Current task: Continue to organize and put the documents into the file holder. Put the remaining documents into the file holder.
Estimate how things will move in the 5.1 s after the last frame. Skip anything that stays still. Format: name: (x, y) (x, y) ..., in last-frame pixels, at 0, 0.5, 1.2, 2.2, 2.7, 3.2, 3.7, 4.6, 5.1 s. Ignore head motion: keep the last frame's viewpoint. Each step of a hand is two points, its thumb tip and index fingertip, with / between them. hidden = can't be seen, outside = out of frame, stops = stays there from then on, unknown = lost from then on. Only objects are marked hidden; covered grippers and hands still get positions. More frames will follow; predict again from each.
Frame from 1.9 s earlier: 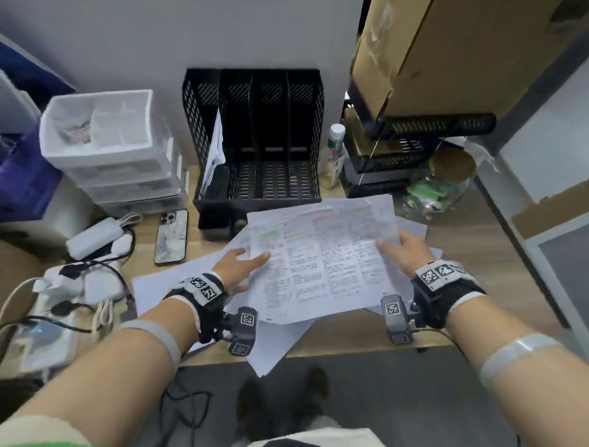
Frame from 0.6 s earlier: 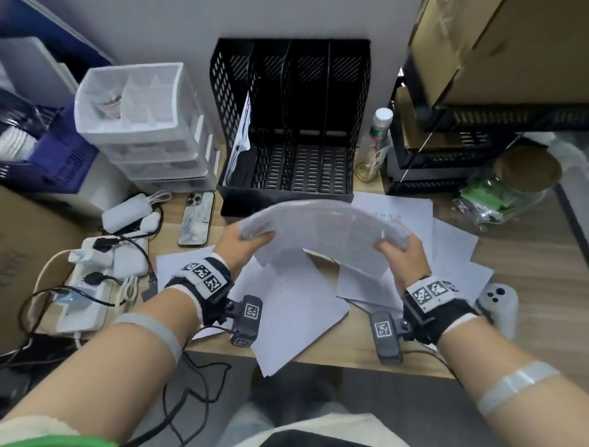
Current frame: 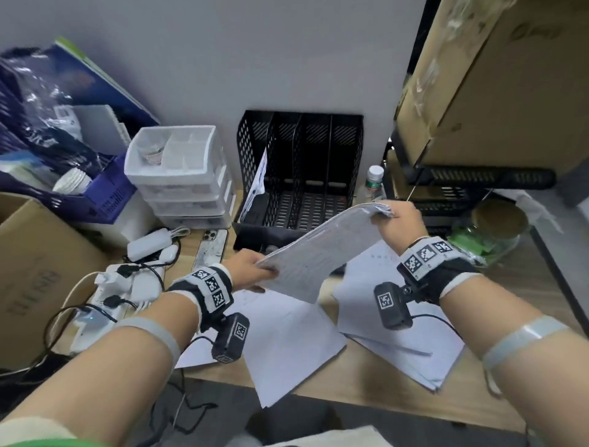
stack of highlighted printed papers: (322, 249) (321, 194) (291, 139) (274, 172) (281, 184) stops
white document with heading and short paragraph: (287, 343) (287, 343) (287, 343) (287, 343) (277, 317) (284, 318) (334, 319) (314, 316) hidden
white paper stack with title page: (391, 318) (391, 318) (391, 318) (391, 318) (391, 318) (391, 318) (391, 318) (437, 281) (324, 340)
left hand: (279, 273)/(275, 276) (260, 247)/(281, 231) (269, 231)/(269, 189) (268, 206)/(272, 202) (233, 293)/(223, 283) (249, 325)/(235, 310) (299, 307)/(305, 303) (277, 304)/(282, 307) (306, 323)/(301, 316)
right hand: (376, 215)/(371, 222) (306, 181)/(310, 188) (287, 146)/(294, 144) (265, 171)/(263, 157) (302, 291)/(312, 283) (321, 313)/(312, 317) (406, 329)/(428, 321) (464, 348)/(456, 337) (370, 382)/(367, 375)

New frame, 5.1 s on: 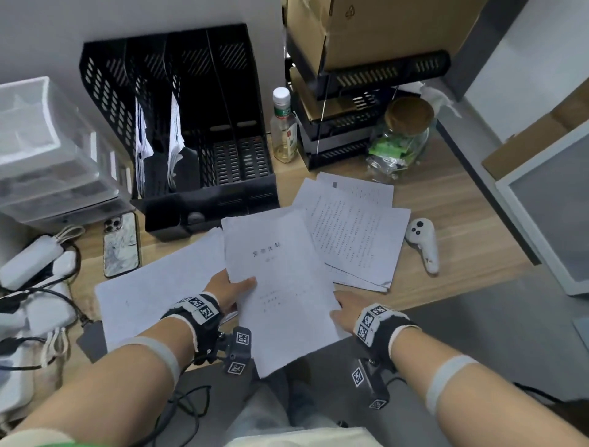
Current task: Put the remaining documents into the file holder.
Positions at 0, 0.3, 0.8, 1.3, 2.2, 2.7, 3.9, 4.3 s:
white paper stack with title page: (281, 288) (293, 268) (336, 234) (340, 232) (320, 213) (298, 189) (253, 158) (205, 99)
left hand: (256, 280)/(249, 275) (260, 268)/(264, 261) (285, 244)/(283, 238) (309, 242)/(305, 230) (291, 219)/(288, 214) (260, 185)/(257, 182) (223, 206)/(227, 205) (196, 187)/(195, 138)
right hand: (331, 309)/(327, 304) (329, 274)/(349, 248) (380, 209)/(372, 209) (348, 216)/(364, 188) (357, 201)/(354, 194) (327, 207)/(329, 197) (264, 132)/(270, 120) (107, 145)/(154, 116)

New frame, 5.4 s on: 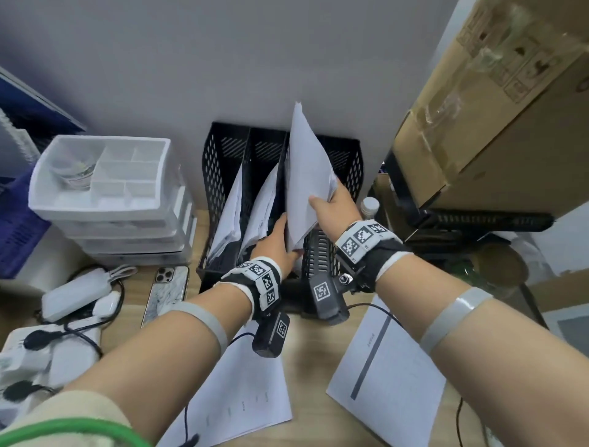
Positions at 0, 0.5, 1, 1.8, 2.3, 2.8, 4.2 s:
white paper stack with title page: (306, 177) (300, 223) stops
stack of faintly printed white sheets: (241, 392) (241, 392) (219, 379) (347, 399) (394, 391) (397, 366) (390, 263)
left hand: (302, 249)/(285, 212) (269, 272)/(266, 275) (177, 375)/(182, 343) (294, 353)/(302, 360) (365, 365)/(360, 356) (376, 350)/(372, 333) (359, 385)/(361, 299)
right hand: (314, 200)/(313, 167) (292, 274)/(291, 282) (271, 391)/(268, 387) (399, 431)/(448, 396) (444, 419)/(440, 402) (436, 380)/(441, 375) (425, 300)/(423, 272)

